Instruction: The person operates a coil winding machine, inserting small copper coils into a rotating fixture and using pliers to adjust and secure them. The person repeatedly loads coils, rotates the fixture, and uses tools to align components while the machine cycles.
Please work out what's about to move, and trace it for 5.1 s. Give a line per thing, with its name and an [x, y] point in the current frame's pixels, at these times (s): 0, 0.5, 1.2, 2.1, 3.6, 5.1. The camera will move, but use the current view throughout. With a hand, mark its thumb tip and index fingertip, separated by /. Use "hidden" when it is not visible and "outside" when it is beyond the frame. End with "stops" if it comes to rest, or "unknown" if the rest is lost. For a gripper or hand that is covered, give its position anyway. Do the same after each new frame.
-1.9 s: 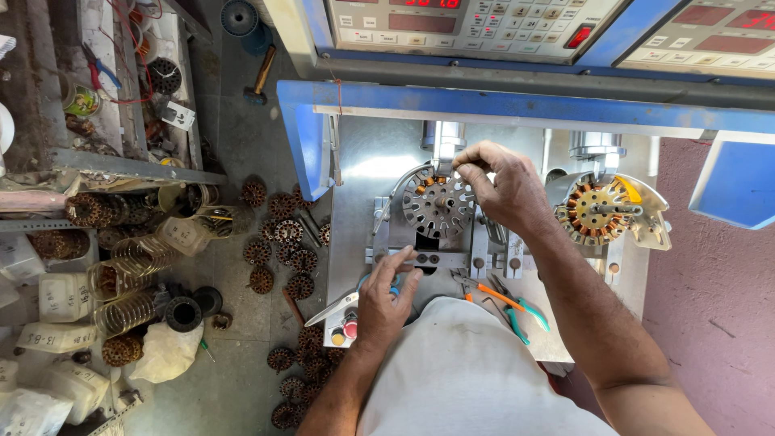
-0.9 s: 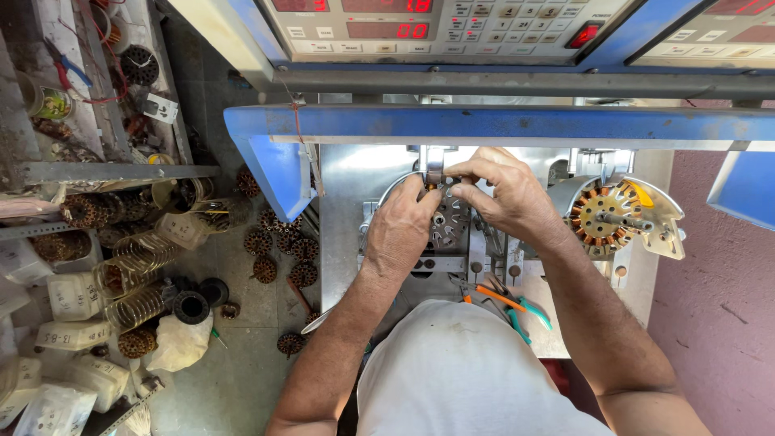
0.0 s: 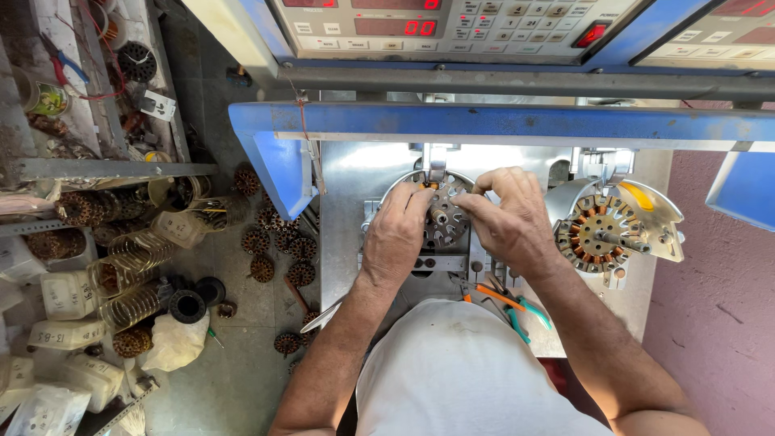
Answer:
left hand: [421, 205]/[428, 190] [417, 232]/[420, 216] [381, 278]/[374, 264] [367, 288]/[361, 274] [364, 327]/[342, 327] [363, 337]/[349, 324]
right hand: [467, 208]/[458, 201] [453, 203]/[445, 193] [464, 204]/[465, 194] [437, 171]/[432, 146] [498, 191]/[490, 171] [491, 234]/[496, 205]

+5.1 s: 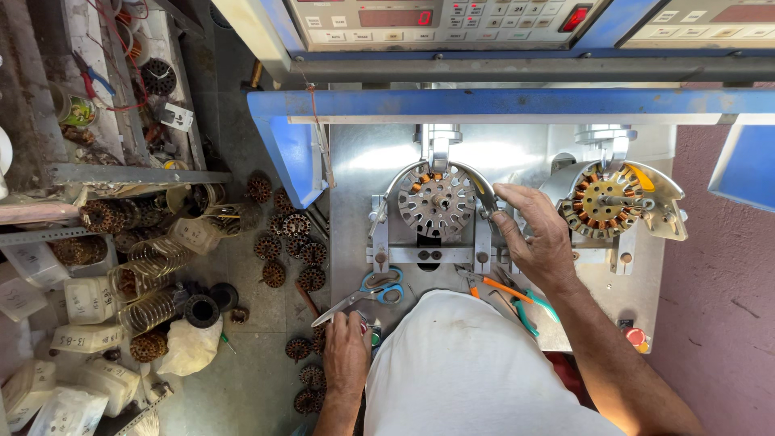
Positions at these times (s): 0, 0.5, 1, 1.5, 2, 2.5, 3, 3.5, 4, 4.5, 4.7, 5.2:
left hand: [374, 333]/[359, 320] [395, 238]/[393, 226] [371, 187]/[374, 157] [372, 331]/[347, 327] [371, 344]/[352, 322] [374, 342]/[354, 320] [371, 335]/[354, 318] [371, 335]/[354, 318] [371, 333]/[355, 317] [373, 332]/[352, 319] [373, 333]/[348, 320] [372, 335]/[343, 322]
right hand: [494, 218]/[497, 189] [497, 223]/[500, 196] [497, 231]/[500, 202] [476, 247]/[478, 228] [485, 265]/[485, 242] [484, 261]/[486, 237] [484, 259]/[485, 236] [484, 258]/[485, 235] [484, 256]/[484, 233] [487, 242]/[489, 221] [487, 244]/[488, 224] [485, 247]/[486, 227]

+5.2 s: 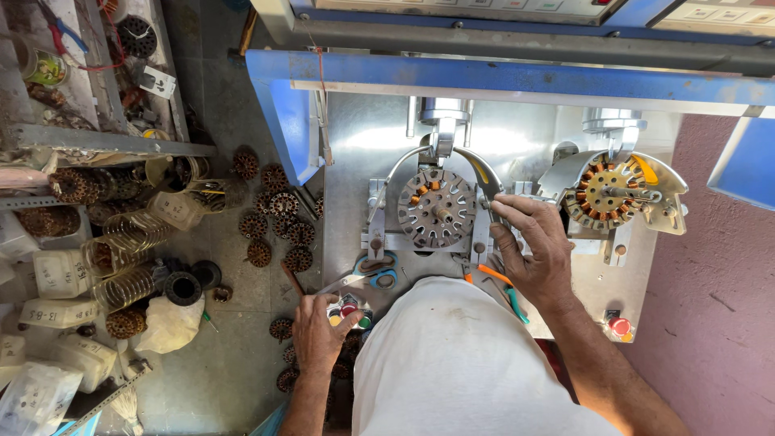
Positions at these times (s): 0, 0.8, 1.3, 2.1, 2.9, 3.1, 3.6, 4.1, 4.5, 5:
grey slotted stator with a few copper coils: [437, 210] [437, 210] [437, 210] [437, 210] [441, 180] [435, 180] [432, 184] [433, 186] [434, 187] [429, 177]
left hand: [365, 316]/[335, 302] [365, 317]/[339, 301] [363, 317]/[337, 304] [365, 304]/[340, 295] [412, 188]/[421, 173] [422, 210]/[408, 200] [421, 193]/[414, 178] [426, 191]/[418, 168] [425, 188]/[426, 167] [417, 213]/[416, 199]
right hand: [491, 227]/[494, 207] [478, 230]/[480, 210] [477, 227]/[480, 207] [480, 219]/[482, 197] [426, 151]/[428, 130] [432, 146]/[434, 136] [426, 155]/[430, 149] [437, 158]/[443, 153] [439, 157]/[444, 150] [488, 186]/[488, 177]

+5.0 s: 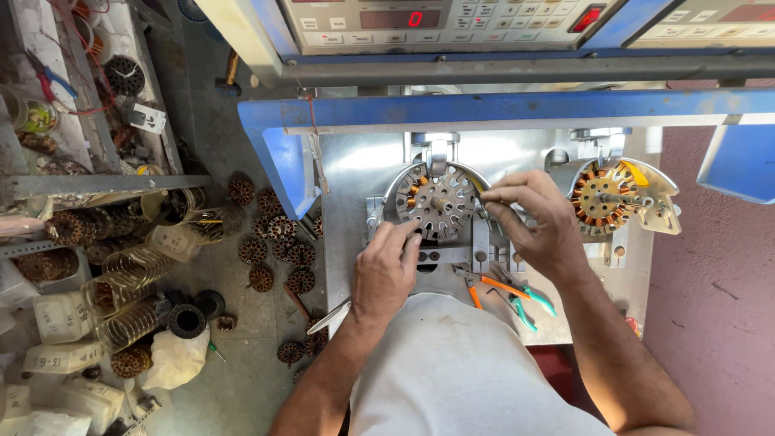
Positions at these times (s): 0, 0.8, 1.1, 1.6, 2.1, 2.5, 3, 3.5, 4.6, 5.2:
dark L-shaped hex key: hidden [449, 322] [456, 321] [456, 303] [495, 233] [491, 221] [488, 213] [485, 209] [502, 214] [525, 260]
left hand: [418, 238]/[416, 223] [389, 347]/[385, 330] [391, 358]/[391, 340] [425, 284]/[426, 267] [467, 181]/[480, 174] [478, 164]/[503, 174] [480, 168]/[502, 172] [478, 173]/[492, 176] [481, 175]/[494, 181] [491, 178]/[497, 180]
right hand: [487, 207]/[486, 198] [491, 331]/[492, 319] [467, 330]/[469, 317] [462, 317]/[465, 303] [487, 256]/[494, 236] [482, 241]/[492, 224] [476, 235]/[487, 218] [473, 226]/[484, 211] [488, 234]/[500, 219] [514, 274]/[525, 263]

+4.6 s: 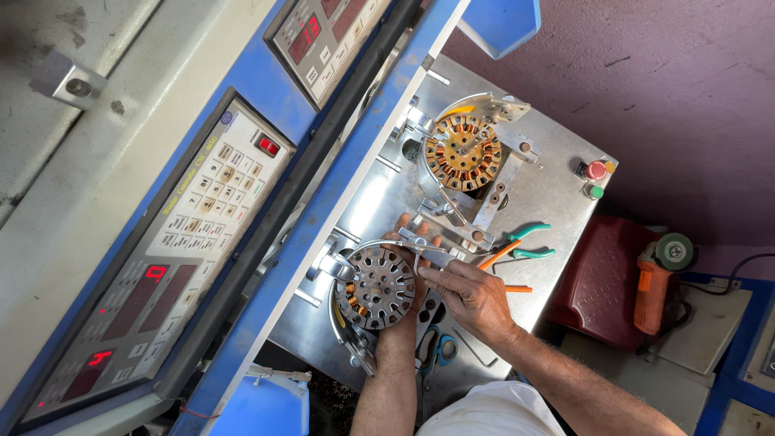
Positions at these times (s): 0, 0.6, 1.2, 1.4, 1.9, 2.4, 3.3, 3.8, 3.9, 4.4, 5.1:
dark L-shaped hex key: [418, 268] [470, 278] [412, 281] [414, 280] [413, 279] [409, 283] [411, 276] [413, 275] [415, 274] [405, 275] [403, 276]
left hand: [383, 246]/[395, 239] [390, 241]/[395, 235] [380, 269]/[392, 253] [379, 264]/[394, 245] [380, 257]/[394, 244] [365, 258]/[385, 240] [382, 255]/[392, 237] [389, 249]/[405, 234] [390, 250]/[405, 234] [375, 253]/[387, 241] [377, 250]/[387, 239]
right hand: [430, 287]/[422, 271] [478, 293]/[476, 274] [427, 299]/[416, 280] [433, 299]/[419, 280] [423, 295]/[413, 279] [432, 299]/[414, 283] [443, 297]/[415, 279] [435, 299]/[417, 276] [433, 301]/[419, 275] [426, 291]/[413, 278] [422, 298]/[404, 272]

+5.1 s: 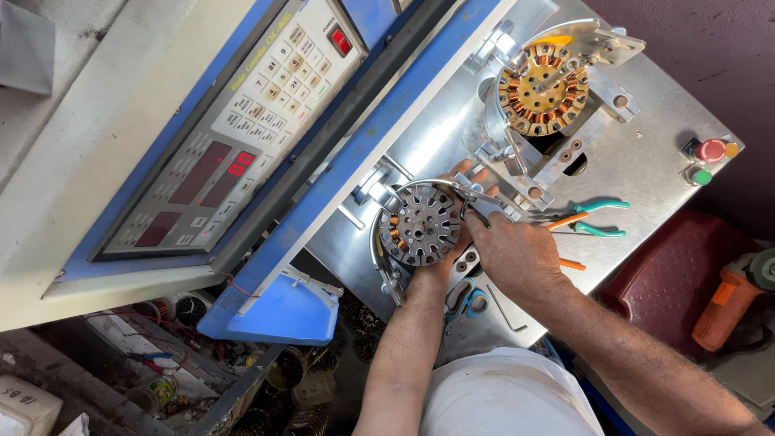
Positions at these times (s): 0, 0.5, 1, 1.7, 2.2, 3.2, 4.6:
dark L-shaped hex key: [473, 211] [478, 211] [480, 210] [481, 212] [474, 208] [479, 235] [475, 215]
left hand: [450, 182]/[463, 172] [450, 183]/[457, 181] [451, 177]/[465, 171] [454, 181]/[459, 177] [453, 181]/[462, 174] [450, 240]/[454, 223] [466, 240]/[464, 211]
right hand: [487, 238]/[474, 208] [492, 238]/[474, 209] [493, 242]/[482, 213] [496, 242]/[480, 210] [489, 231]/[477, 212] [495, 246]/[488, 232] [495, 237]/[493, 227]

